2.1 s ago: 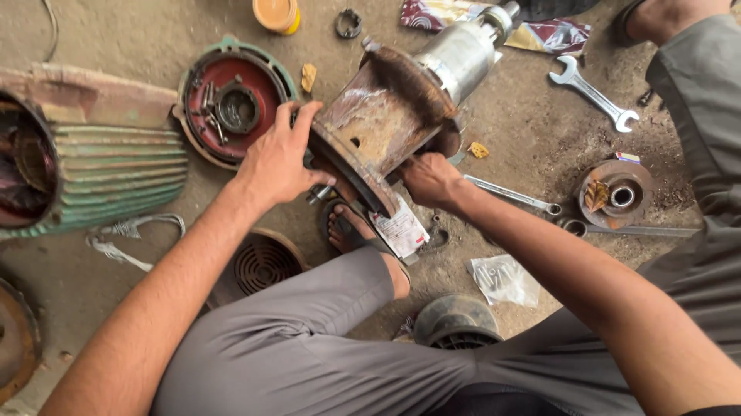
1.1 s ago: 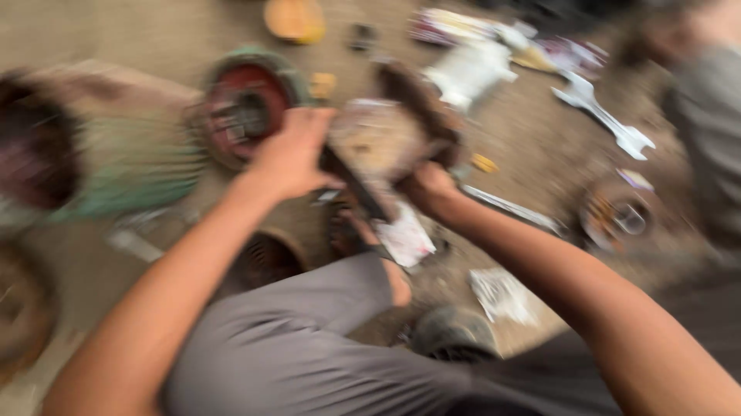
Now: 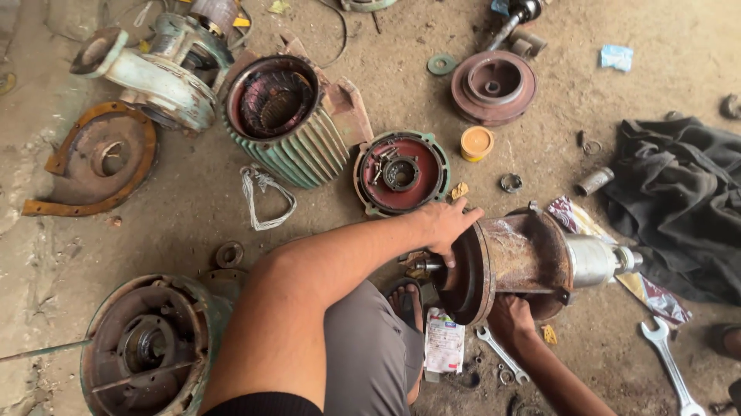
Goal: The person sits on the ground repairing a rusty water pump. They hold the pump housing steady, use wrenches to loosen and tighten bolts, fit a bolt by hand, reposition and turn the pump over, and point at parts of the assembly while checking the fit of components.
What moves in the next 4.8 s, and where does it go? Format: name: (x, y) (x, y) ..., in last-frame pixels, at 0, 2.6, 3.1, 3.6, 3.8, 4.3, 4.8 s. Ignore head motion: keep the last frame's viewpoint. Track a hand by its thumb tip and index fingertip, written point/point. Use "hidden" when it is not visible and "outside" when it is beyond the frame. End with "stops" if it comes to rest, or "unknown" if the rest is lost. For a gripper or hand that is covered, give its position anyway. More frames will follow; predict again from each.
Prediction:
rusty pump housing with rotor shaft: (521, 259) (442, 279) (440, 281) (448, 274) (449, 273) (454, 276) (442, 269)
right hand: (497, 318)/(501, 302) (467, 333)/(467, 289) (454, 320)/(465, 291) (454, 322)/(460, 285) (447, 316)/(456, 286) (446, 314)/(464, 286) (443, 311)/(450, 279)

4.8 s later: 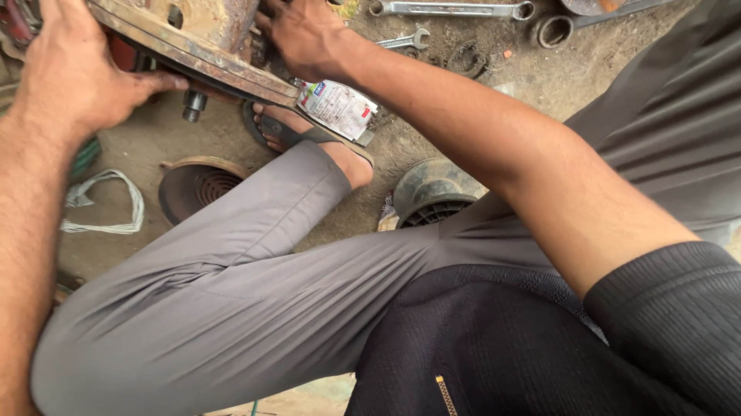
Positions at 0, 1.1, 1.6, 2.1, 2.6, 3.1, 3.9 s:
rusty pump housing with rotor shaft: (214, 23) outside outside outside outside outside outside
left hand: (180, 87)/outside (176, 87)/outside (169, 87)/outside (163, 86)/outside stops
right hand: (294, 49)/(256, 9) (301, 44)/(260, 20) (299, 50)/(289, 25) (301, 40)/(253, 11) (311, 31)/(289, 11) (326, 27)/outside (295, 25)/(303, 17)

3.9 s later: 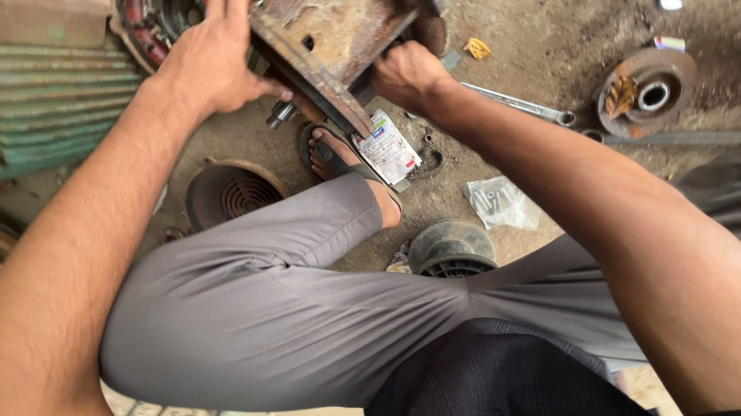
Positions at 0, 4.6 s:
rusty pump housing with rotor shaft: (342, 32) (318, 66)
right hand: (395, 85)/(401, 81) (370, 55)/(369, 56)

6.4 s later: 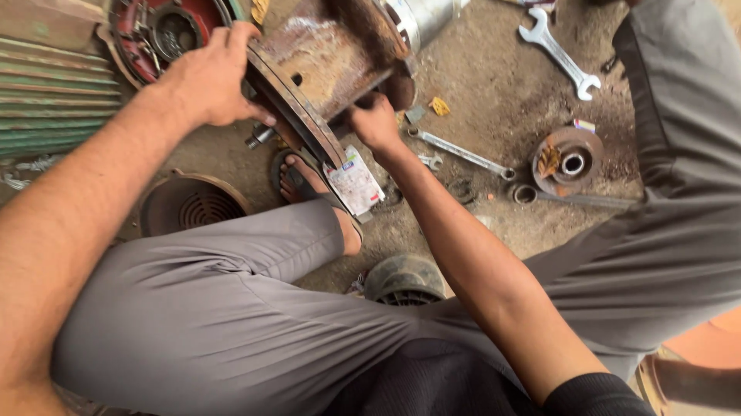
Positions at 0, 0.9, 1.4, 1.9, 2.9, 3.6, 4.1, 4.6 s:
rusty pump housing with rotor shaft: (330, 64) (363, 49) stops
left hand: (269, 122)/(247, 28) (108, 46)/outside unknown
right hand: (345, 99)/(343, 102) (539, 7)/outside unknown

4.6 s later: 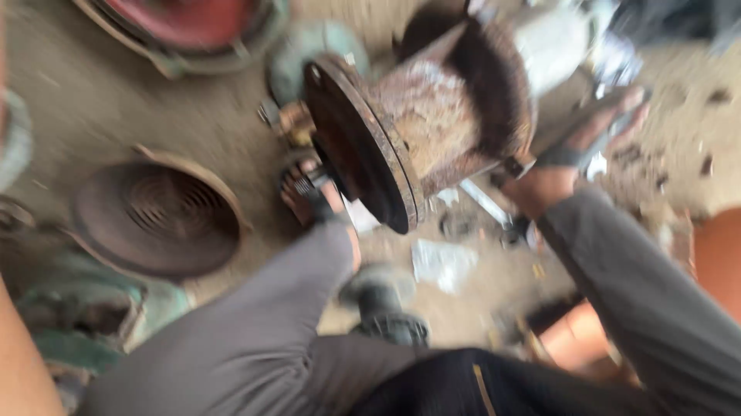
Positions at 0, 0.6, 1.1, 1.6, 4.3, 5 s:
rusty pump housing with rotor shaft: (428, 121) (428, 121) (305, 254) (291, 360) (184, 332) (181, 334)
flat dark metal blade: hidden (502, 402) outside outside outside outside
left hand: (385, 130)/(377, 77) outside/(343, 378) outside outside outside outside
right hand: (517, 114)/(519, 97) (499, 406)/(506, 398) outside outside outside outside

